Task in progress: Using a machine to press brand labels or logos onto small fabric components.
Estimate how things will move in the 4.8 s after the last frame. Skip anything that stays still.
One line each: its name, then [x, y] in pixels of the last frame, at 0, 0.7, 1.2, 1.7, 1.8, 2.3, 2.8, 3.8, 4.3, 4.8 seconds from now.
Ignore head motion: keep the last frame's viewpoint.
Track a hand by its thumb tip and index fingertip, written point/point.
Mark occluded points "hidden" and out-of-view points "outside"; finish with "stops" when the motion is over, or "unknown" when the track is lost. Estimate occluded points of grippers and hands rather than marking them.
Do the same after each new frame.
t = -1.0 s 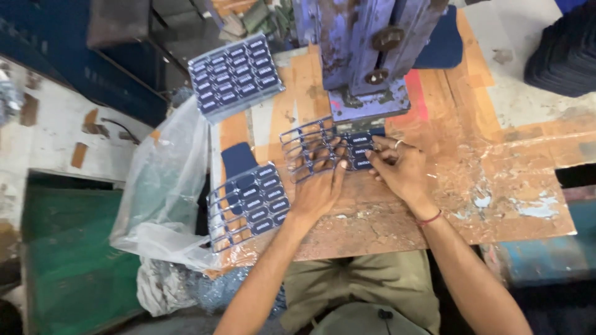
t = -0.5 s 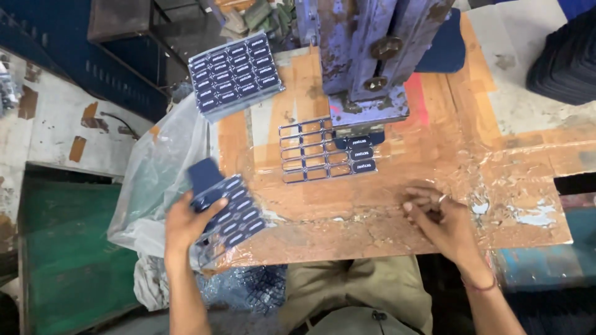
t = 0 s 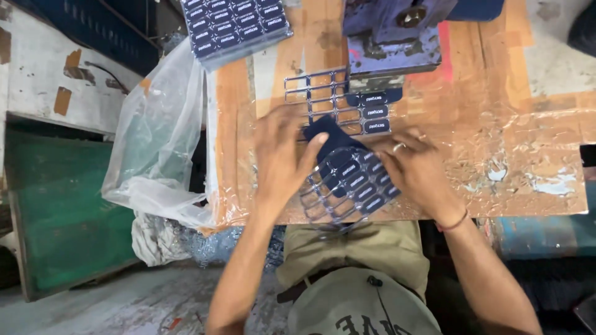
clear label sheet with one column of navy labels: [337, 102] [337, 102] [370, 94] [311, 141] [278, 163] [260, 173] [251, 164] stops
clear label sheet with two columns of navy labels: [346, 188] [457, 146] [491, 135] [517, 160] [517, 160] [517, 160] [517, 160] [363, 126] [369, 87] [370, 85]
navy fabric shoe tongue: [333, 147] [303, 152] hidden hidden hidden hidden hidden hidden hidden hidden
navy fabric shoe tongue: [374, 96] [374, 96] [374, 96] [330, 87] [289, 112] [273, 121] stops
navy fabric shoe tongue: [477, 9] [477, 9] [477, 9] [477, 9] outside [402, 131] [390, 83] [384, 88] stops
left hand: [331, 143]/[313, 116] [340, 176]/[338, 152] [377, 93]/[343, 46] [324, 120]/[316, 114] [290, 143]/[283, 139] [273, 152]/[267, 141] [375, 129]/[370, 90] [369, 147]/[362, 100] [366, 132]/[360, 99] [361, 116]/[362, 97]
right hand: [377, 155]/[374, 148] [513, 142]/[518, 136] [553, 142]/[541, 143] [500, 32]/outside [487, 25]/outside [421, 194]/[428, 160] [393, 131]/[405, 94] [418, 146]/[415, 126] [409, 99]/[425, 67] [412, 95]/[430, 66]

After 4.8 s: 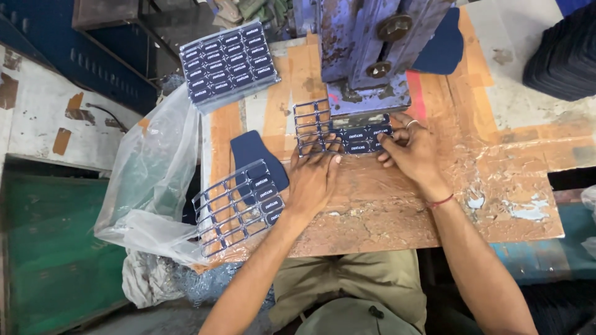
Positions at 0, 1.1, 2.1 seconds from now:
clear label sheet with one column of navy labels: [238, 208] [245, 216] [405, 243]
navy fabric shoe tongue: [258, 163] [259, 167] [307, 188]
left hand: [336, 159]/[337, 142] [279, 180]/[267, 153] [326, 196]/[318, 180]
right hand: [380, 138]/[393, 113] [402, 178]/[407, 156] [416, 224]/[413, 219]

